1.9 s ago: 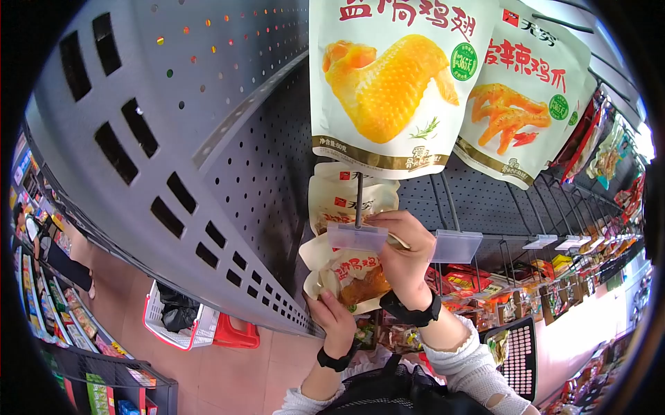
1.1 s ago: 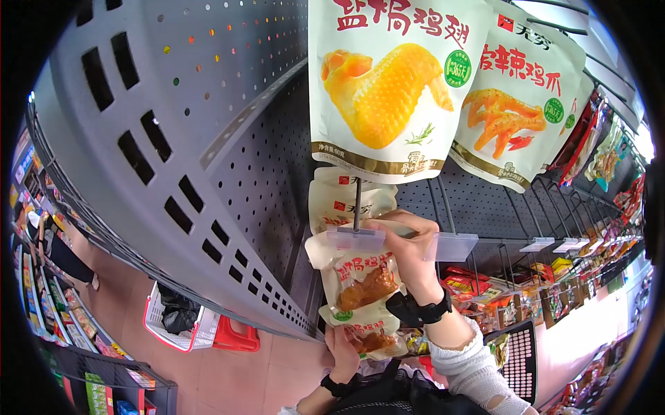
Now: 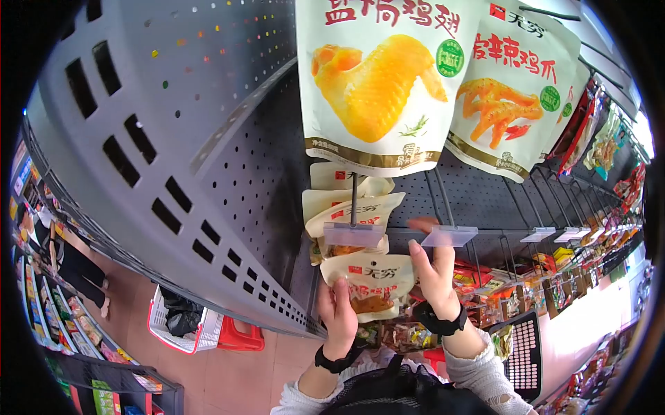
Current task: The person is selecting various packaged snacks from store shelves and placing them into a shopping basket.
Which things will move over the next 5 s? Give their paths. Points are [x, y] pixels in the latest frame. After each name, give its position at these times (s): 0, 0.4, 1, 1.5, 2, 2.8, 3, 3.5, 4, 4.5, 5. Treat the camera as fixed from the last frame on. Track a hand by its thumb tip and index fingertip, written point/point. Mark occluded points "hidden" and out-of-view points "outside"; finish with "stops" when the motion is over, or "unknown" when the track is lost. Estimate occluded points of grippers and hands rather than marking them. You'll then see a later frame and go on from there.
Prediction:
cream salt-baked chicken snack pouch: [370, 286] [354, 253] [350, 228] stops
cream chicken wing pouch: hidden hidden hidden hidden hidden [505, 337] [499, 339] [527, 343] [549, 316] [448, 302] [417, 258]
cream chicken wing pouch: hidden hidden hidden hidden [522, 341] [522, 350] [519, 357] [541, 353] [544, 319] [471, 322] [412, 293]
left hand: [339, 275]/[342, 266] [320, 247]/[322, 237] [325, 234]/[308, 221] [372, 263]/[338, 248] unknown
right hand: [404, 245]/[408, 224] [370, 232]/[387, 214] [368, 219]/[384, 205] [431, 303]/[441, 281] unknown

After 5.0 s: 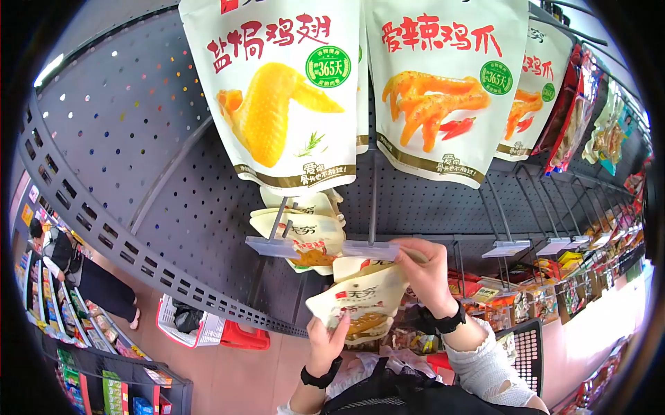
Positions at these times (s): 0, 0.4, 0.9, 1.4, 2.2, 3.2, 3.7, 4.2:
cream chicken wing pouch: [369, 272] [375, 265] [358, 240] [358, 240] hidden hidden hidden hidden
cream chicken wing pouch: [359, 307] [332, 318] [353, 301] [370, 280] [383, 242] [372, 244] [366, 245] [366, 245]
cream chicken wing pouch: [502, 352] [502, 352] [502, 352] [502, 352] [502, 352] [496, 351] [524, 352] [417, 319]
left hand: [342, 317]/[334, 306] [320, 327]/[311, 313] [343, 305]/[341, 297] [360, 277]/[359, 266] [357, 247]/[352, 240] [506, 339]/[507, 334] [508, 349]/[509, 326] [400, 300]/[401, 294]
right hand: [389, 248]/[386, 242] [387, 240]/[383, 234] [396, 217]/[403, 198] [391, 252]/[381, 231] [439, 299]/[444, 283] [499, 348]/[497, 358] [520, 367]/[524, 356] [442, 298]/[439, 281]

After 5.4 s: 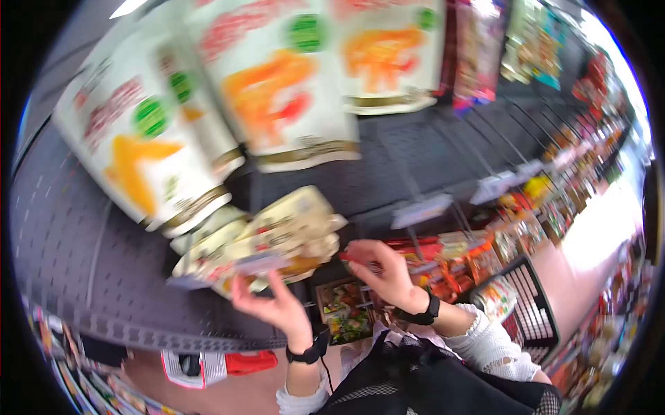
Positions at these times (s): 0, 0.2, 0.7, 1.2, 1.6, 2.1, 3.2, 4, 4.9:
cream chicken wing pouch: [286, 244] [267, 262] stops
white spicy chicken feet pouch: [496, 301] [496, 301] [490, 290] [496, 284] [510, 292] [510, 296] [474, 277] [379, 312] [368, 258]
white spicy chicken feet pouch: hidden hidden hidden [562, 248] [562, 248] [494, 291] [476, 309] [398, 332] [390, 329]
left hand: [259, 284]/[231, 291] [340, 301]/[318, 304] [491, 271]/[488, 257] [505, 282]/[504, 272] [503, 281]/[500, 269] [509, 288]/[509, 282] [447, 278]/[455, 271] [377, 305]/[376, 297] [345, 303]/[348, 293]
right hand: [353, 269]/[351, 249] [445, 270]/[445, 260] [495, 287]/[501, 294] [504, 283]/[501, 284] [529, 297]/[523, 292] [501, 285]/[506, 294] [503, 273]/[500, 269] [411, 291]/[406, 284] [386, 217]/[383, 209]

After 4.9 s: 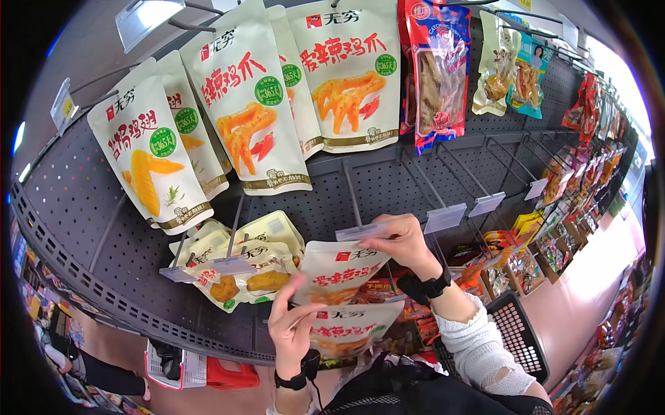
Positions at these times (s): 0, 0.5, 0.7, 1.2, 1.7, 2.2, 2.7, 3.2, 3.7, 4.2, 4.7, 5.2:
white spicy chicken feet pouch: [341, 272] [344, 242] [337, 238] [348, 236] [339, 216] stops
white spicy chicken feet pouch: [345, 332] [350, 295] [347, 292] [356, 302] [360, 274] [353, 267] [360, 264] [350, 270] [351, 268] [348, 253] [350, 252] [364, 254]
left hand: [317, 309]/[320, 300] [324, 270]/[327, 262] [321, 264]/[324, 256] [333, 274]/[334, 267] [337, 236]/[341, 227] [330, 229]/[334, 222] [331, 229]/[336, 223] [330, 232]/[334, 227] [331, 235]/[335, 232] [334, 228]/[336, 227] [334, 229]/[336, 226] [330, 235]/[337, 231]
right hand: [363, 241]/[362, 234] [378, 224]/[369, 218] [369, 222]/[364, 216] [385, 234]/[380, 219] [378, 236]/[381, 230] [376, 234]/[367, 214] [372, 229]/[365, 201] [372, 234]/[362, 208] [367, 230]/[364, 209] [368, 227]/[363, 204] [368, 228]/[362, 208] [367, 230]/[365, 209]

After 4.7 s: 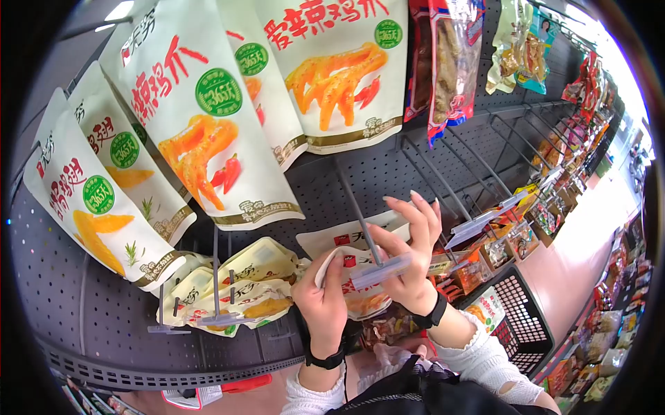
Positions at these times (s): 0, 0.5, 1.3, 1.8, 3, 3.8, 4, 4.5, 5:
white spicy chicken feet pouch: [359, 282] [366, 286] [357, 290] [361, 289] hidden hidden hidden [359, 257] [359, 257]
white spicy chicken feet pouch: hidden hidden hidden hidden hidden [478, 335] [482, 331] [513, 311] [489, 308]
white spicy chicken feet pouch: [484, 311] [484, 311] [484, 311] [484, 311] [485, 314] [483, 315] [490, 312] [519, 318] [497, 330]
left hand: [334, 255]/[335, 249] [329, 259]/[336, 252] [329, 261]/[334, 252] [332, 261]/[334, 252] [504, 287]/[511, 277] [487, 310]/[491, 305] [489, 313]/[492, 308] [505, 323]/[505, 283] [482, 318]/[472, 295]
right hand: [375, 249]/[367, 227] [374, 252]/[371, 230] [378, 251]/[377, 249] [379, 244]/[374, 240] [490, 319]/[492, 322] [489, 324]/[488, 326] [495, 321]/[494, 325] [532, 330]/[534, 326] [515, 328]/[513, 319]

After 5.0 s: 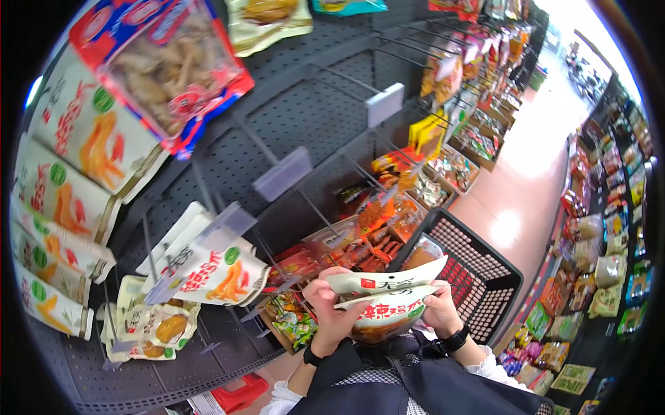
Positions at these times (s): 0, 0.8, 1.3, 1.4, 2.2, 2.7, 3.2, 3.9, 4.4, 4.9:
white spicy chicken feet pouch: [384, 281] [187, 333] [130, 338] [124, 336] [116, 340] [104, 341] [111, 343] [102, 328] stops
white spicy chicken feet pouch: [387, 311] [211, 355] [159, 360] [156, 358] [166, 357] [161, 357] [156, 366] [151, 358] [169, 333] [154, 330]
left hand: [367, 298]/[330, 279] [234, 322]/[231, 317] [195, 319]/[192, 312] [193, 316]/[189, 308] [196, 311]/[192, 300] [191, 310]/[191, 302] [191, 319]/[187, 311] [191, 314]/[189, 309] [182, 291]/[186, 281] [169, 286]/[175, 277]
right hand: [427, 298]/[423, 287] [295, 281]/[277, 263] [210, 295]/[202, 287] [202, 295]/[196, 287] [200, 261]/[189, 254] [182, 258]/[179, 256] [188, 256]/[182, 255] [193, 241]/[180, 222] [227, 263]/[228, 224] [208, 252]/[208, 215]

